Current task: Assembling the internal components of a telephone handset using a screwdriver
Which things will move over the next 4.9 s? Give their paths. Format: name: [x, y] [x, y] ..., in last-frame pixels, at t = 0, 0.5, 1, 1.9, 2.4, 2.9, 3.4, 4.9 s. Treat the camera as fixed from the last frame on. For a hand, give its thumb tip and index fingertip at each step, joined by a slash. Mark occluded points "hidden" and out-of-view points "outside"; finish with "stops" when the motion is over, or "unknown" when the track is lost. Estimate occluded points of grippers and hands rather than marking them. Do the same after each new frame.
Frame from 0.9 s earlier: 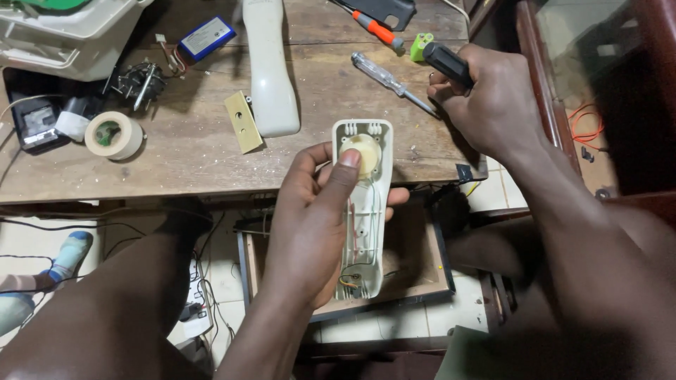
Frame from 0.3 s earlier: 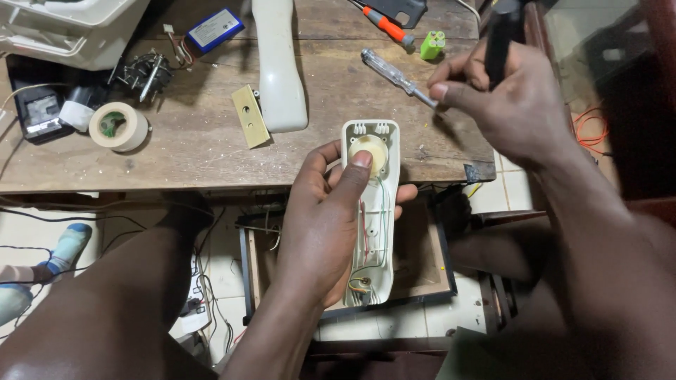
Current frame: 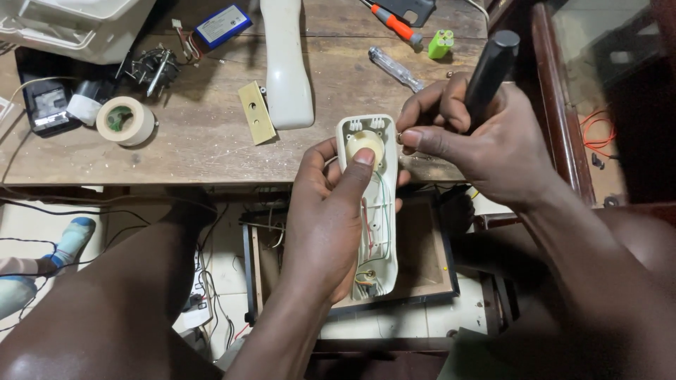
white telephone handset shell with speaker and wires: [371, 206] [374, 201] [380, 201] [381, 206] [374, 210] [369, 206] [363, 208] [274, 179]
black-handled screwdriver: [484, 87] [471, 127] [488, 92] [498, 106] [517, 93] [486, 114] [467, 119] [446, 180]
small metal screw: [399, 135] [384, 146] [395, 141] [395, 151] [386, 150] [380, 143] [375, 149] hidden
left hand: [367, 153]/[356, 137] [372, 156]/[357, 144] [376, 156]/[378, 133] [388, 154]/[400, 148] [380, 150]/[383, 152] [372, 147]/[375, 148] [371, 148]/[377, 151] [264, 132]/[276, 109]
right hand: [406, 140]/[464, 126] [394, 147]/[448, 155] [405, 146]/[464, 129] [407, 157]/[469, 143] [472, 104]/[462, 136] [434, 135]/[442, 108] [416, 150]/[468, 100] [414, 217]/[415, 224]

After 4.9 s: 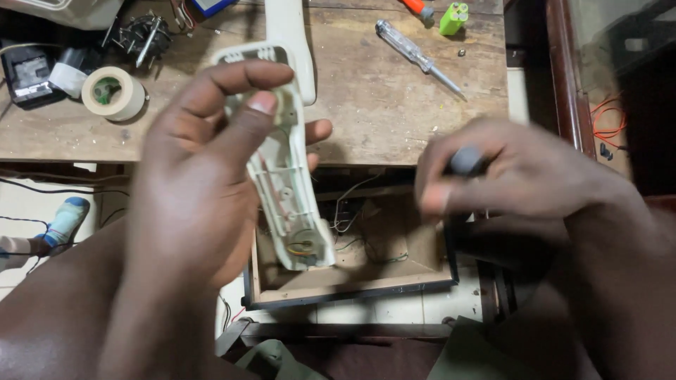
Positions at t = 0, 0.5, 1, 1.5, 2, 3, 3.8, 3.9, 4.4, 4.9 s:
white telephone handset shell with speaker and wires: [279, 158] [174, 149] [144, 135] [244, 156] [213, 140] [281, 173] [381, 173] [382, 175] [374, 165] [371, 146]
black-handled screwdriver: [463, 164] hidden hidden hidden hidden [397, 183] [446, 128] [449, 128] [452, 122] [454, 124]
left hand: [268, 105]/[282, 80] [142, 86]/[155, 63] [94, 88]/[106, 70] [138, 156]/[144, 147] [134, 63]/[147, 47] [269, 106]/[303, 86] [375, 148]/[357, 88] [379, 147]/[357, 89] [369, 144]/[356, 82] [382, 140]/[392, 138]
right hand: [427, 202]/[426, 210] [380, 264]/[381, 266] [343, 251]/[350, 253] [325, 246]/[326, 241] [312, 242]/[310, 227] [389, 206]/[388, 208] [403, 133]/[405, 129] [403, 133]/[405, 130] [410, 134]/[412, 131] [407, 137]/[412, 134]

